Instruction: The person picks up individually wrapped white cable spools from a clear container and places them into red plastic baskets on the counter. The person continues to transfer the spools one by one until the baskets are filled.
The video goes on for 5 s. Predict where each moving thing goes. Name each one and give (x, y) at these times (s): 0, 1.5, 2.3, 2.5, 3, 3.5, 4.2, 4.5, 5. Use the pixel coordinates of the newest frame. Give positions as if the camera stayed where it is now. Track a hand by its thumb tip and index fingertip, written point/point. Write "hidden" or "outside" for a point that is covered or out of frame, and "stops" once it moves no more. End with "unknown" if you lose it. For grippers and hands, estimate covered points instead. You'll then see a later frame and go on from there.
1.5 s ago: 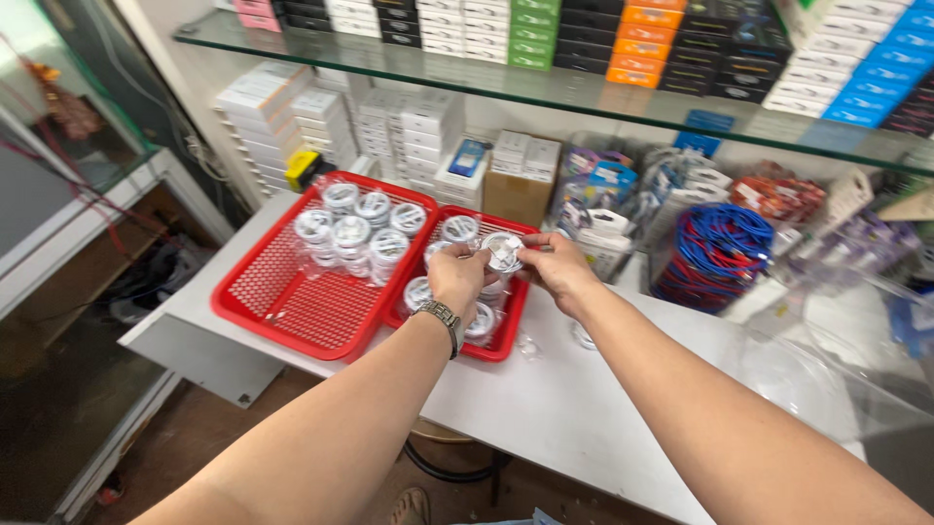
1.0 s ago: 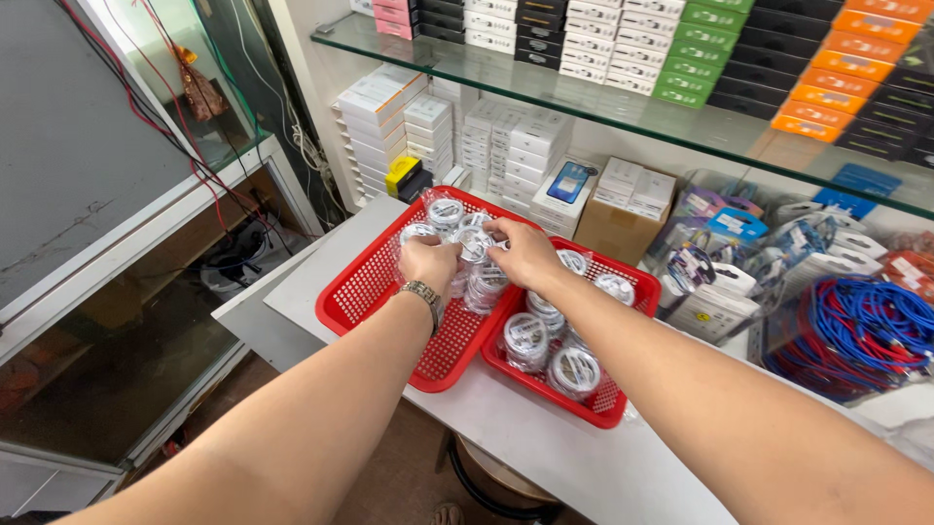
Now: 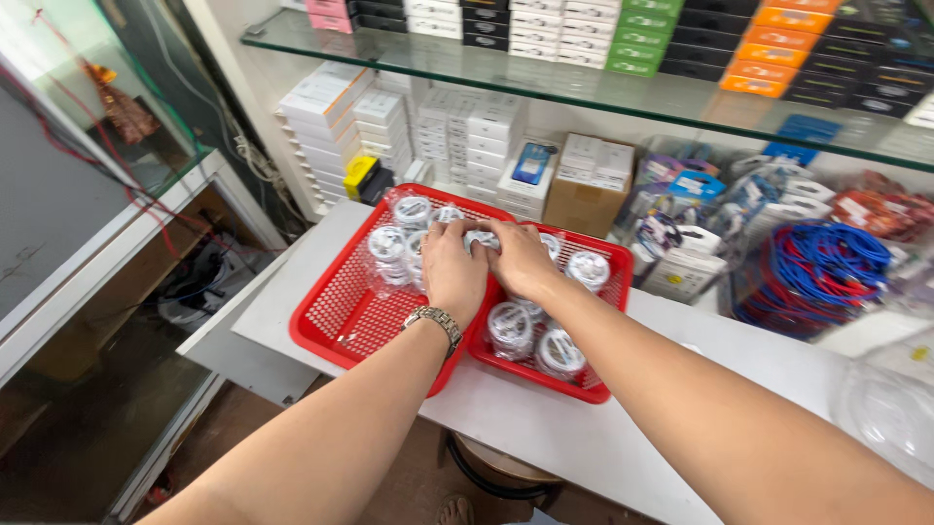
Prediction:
wrapped white cable spool: hidden (675, 302) (391, 220) (381, 228) (386, 224) (388, 233) stops
left hand: (476, 245)/(474, 229) (681, 301)/(671, 292) (376, 234)/(369, 226) (361, 232)/(355, 229) (382, 219)/(358, 201) (541, 263)/(543, 271) (547, 359)/(540, 354) (542, 352)/(535, 351) (565, 327)/(544, 338)
right hand: (487, 255)/(477, 226) (694, 308)/(686, 304) (405, 230)/(404, 199) (392, 236)/(387, 210) (400, 221)/(397, 207) (580, 264)/(578, 281) (562, 340)/(564, 356) (564, 338)/(568, 352) (590, 332)/(584, 349)

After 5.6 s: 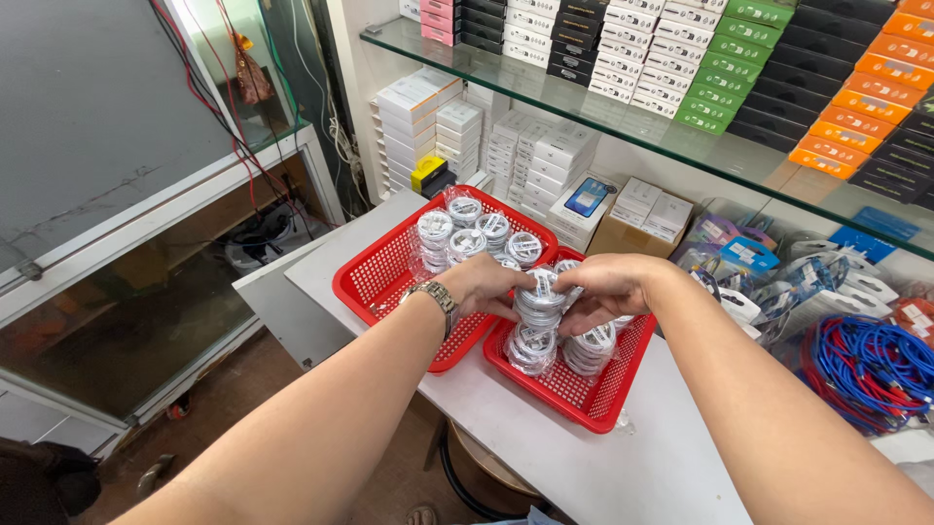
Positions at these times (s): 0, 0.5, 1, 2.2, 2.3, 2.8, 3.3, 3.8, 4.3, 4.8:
stack of wrapped white cable spools: (539, 299) (443, 270) (413, 270) (410, 281) stops
wrapped white cable spool: (533, 338) (533, 338) hidden (537, 336) (539, 335) (530, 289) (419, 260) (410, 254) (405, 261) (405, 261)
left hand: (533, 281)/(518, 289) (439, 258)/(438, 264) (401, 272)/(405, 279) (525, 335)/(522, 328) (521, 339)/(520, 331) (520, 301)/(520, 295) (396, 261)/(408, 260) (403, 254)/(413, 257) (454, 240)/(455, 235) (533, 332)/(528, 324)
right hand: (556, 286)/(557, 303) (453, 269)/(448, 274) (421, 272)/(420, 276) (555, 334)/(556, 346) (549, 341)/(547, 345) (537, 284)/(537, 282) (427, 259)/(437, 250) (403, 265)/(412, 265) (476, 246)/(468, 253) (553, 333)/(550, 340)

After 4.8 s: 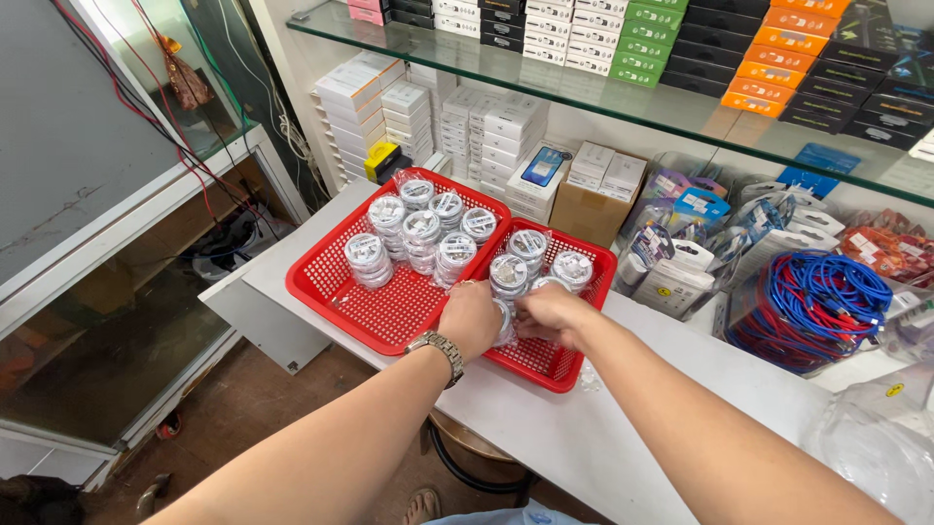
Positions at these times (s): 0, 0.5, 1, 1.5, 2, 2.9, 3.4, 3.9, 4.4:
wrapped white cable spool: (502, 316) (503, 312) (461, 265) (364, 240) stops
stack of wrapped white cable spools: (546, 297) (546, 297) (546, 297) (546, 297) (546, 297) (550, 305) (546, 303) (547, 300) (561, 281)
left hand: (493, 304)/(488, 296) (511, 335)/(489, 302) (446, 268)/(448, 267) (338, 245)/(338, 241) (345, 237)/(339, 236) (526, 288)/(521, 287) (537, 297)/(547, 296) (532, 288)/(534, 299) (549, 275)/(547, 292)
right hand: (515, 303)/(513, 309) (517, 304)/(510, 308) (482, 262)/(475, 261) (377, 247)/(374, 235) (363, 249)/(371, 228) (571, 297)/(573, 290) (556, 292)/(560, 299) (550, 287)/(543, 301) (566, 274)/(558, 287)

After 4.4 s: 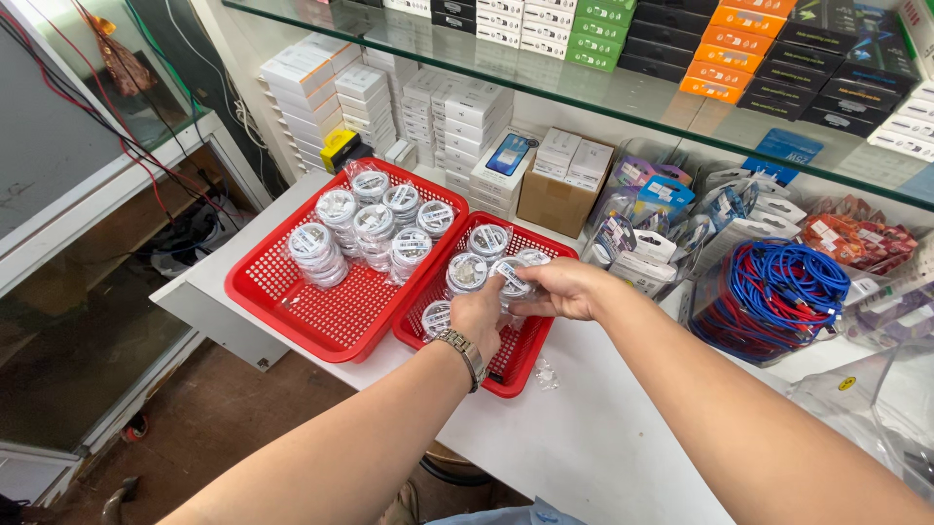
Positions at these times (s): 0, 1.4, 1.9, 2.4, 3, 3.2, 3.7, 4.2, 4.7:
stack of wrapped white cable spools: (514, 279) (357, 266) (346, 260) (346, 263) (345, 267) (343, 258) (343, 266) stops
left hand: (501, 272)/(502, 290) (339, 254)/(351, 255) (321, 249)/(344, 239) (350, 235)/(332, 251) (310, 251)/(331, 234) (294, 241)/(318, 240) (374, 239)/(386, 240) (436, 307)/(432, 311) (433, 305)/(425, 300)
right hand: (519, 270)/(513, 283) (359, 259)/(354, 259) (359, 246)/(355, 259) (416, 225)/(422, 247) (361, 244)/(346, 264) (361, 237)/(344, 257) (427, 238)/(417, 260) (447, 314)/(459, 321) (447, 318)/(454, 321)

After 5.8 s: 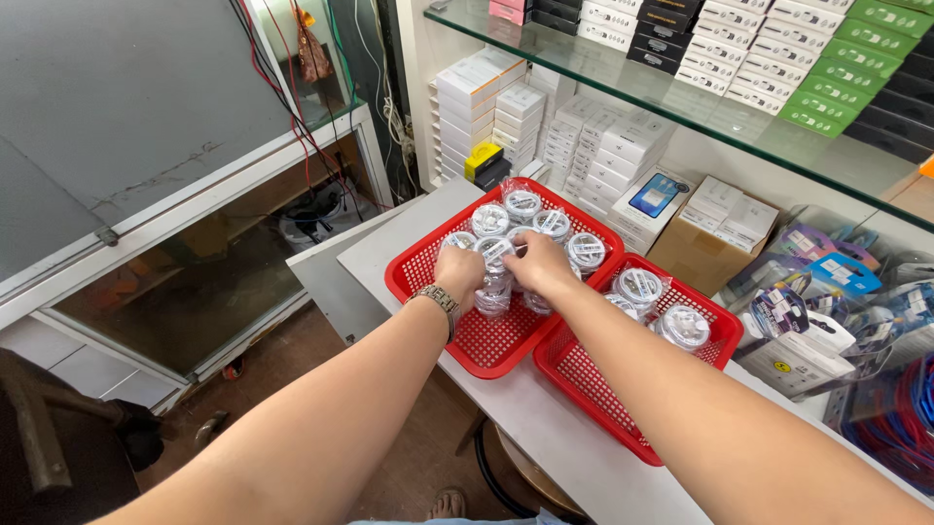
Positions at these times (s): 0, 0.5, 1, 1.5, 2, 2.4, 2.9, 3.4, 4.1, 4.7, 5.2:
wrapped white cable spool: (495, 255) (492, 250) (455, 236) (459, 235) (464, 225) (468, 232) (465, 236) stops
stack of wrapped white cable spools: (617, 310) (617, 310) (617, 310) (617, 310) (617, 310) (617, 310) (617, 310) (617, 335) (600, 321) (613, 325) (563, 281)
left hand: (477, 263)/(477, 263) (474, 252)/(480, 253) (437, 238)/(448, 238) (454, 250)/(450, 248) (442, 233)/(440, 224) (458, 237)/(459, 214) (467, 270)/(476, 218) (613, 316)/(617, 308) (594, 310)/(606, 311) (603, 321)/(607, 333) (548, 279)/(550, 296)
right hand: (505, 260)/(517, 243) (487, 272)/(485, 226) (449, 261)/(460, 220) (485, 283)/(499, 233) (452, 244)/(470, 208) (485, 244)/(493, 224) (486, 268)/(497, 234) (641, 295)/(644, 288) (633, 308)/(618, 318) (641, 322)/(623, 328) (591, 277)/(577, 279)

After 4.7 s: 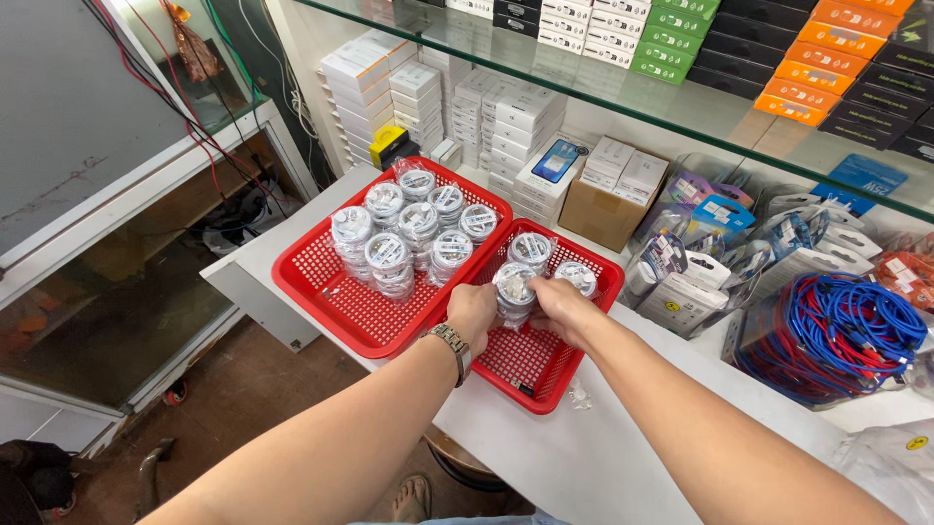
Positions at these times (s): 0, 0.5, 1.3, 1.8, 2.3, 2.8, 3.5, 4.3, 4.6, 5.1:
stack of wrapped white cable spools: (514, 290) (446, 256) (409, 294) (424, 292) stops
left hand: (494, 287)/(500, 298) (418, 253)/(426, 271) (389, 281)/(404, 274) (415, 283)/(428, 275) (409, 275)/(420, 272) (402, 272)/(420, 271) (503, 255)/(512, 262) (552, 280)/(552, 287) (552, 281)/(558, 289) (552, 293)/(556, 295)
right hand: (529, 283)/(518, 291) (463, 246)/(455, 250) (407, 285)/(422, 284) (435, 282)/(434, 282) (419, 281)/(419, 262) (423, 287)/(423, 267) (536, 280)/(537, 277) (568, 282)/(560, 291) (554, 291)/(545, 296) (560, 295)/(553, 297)

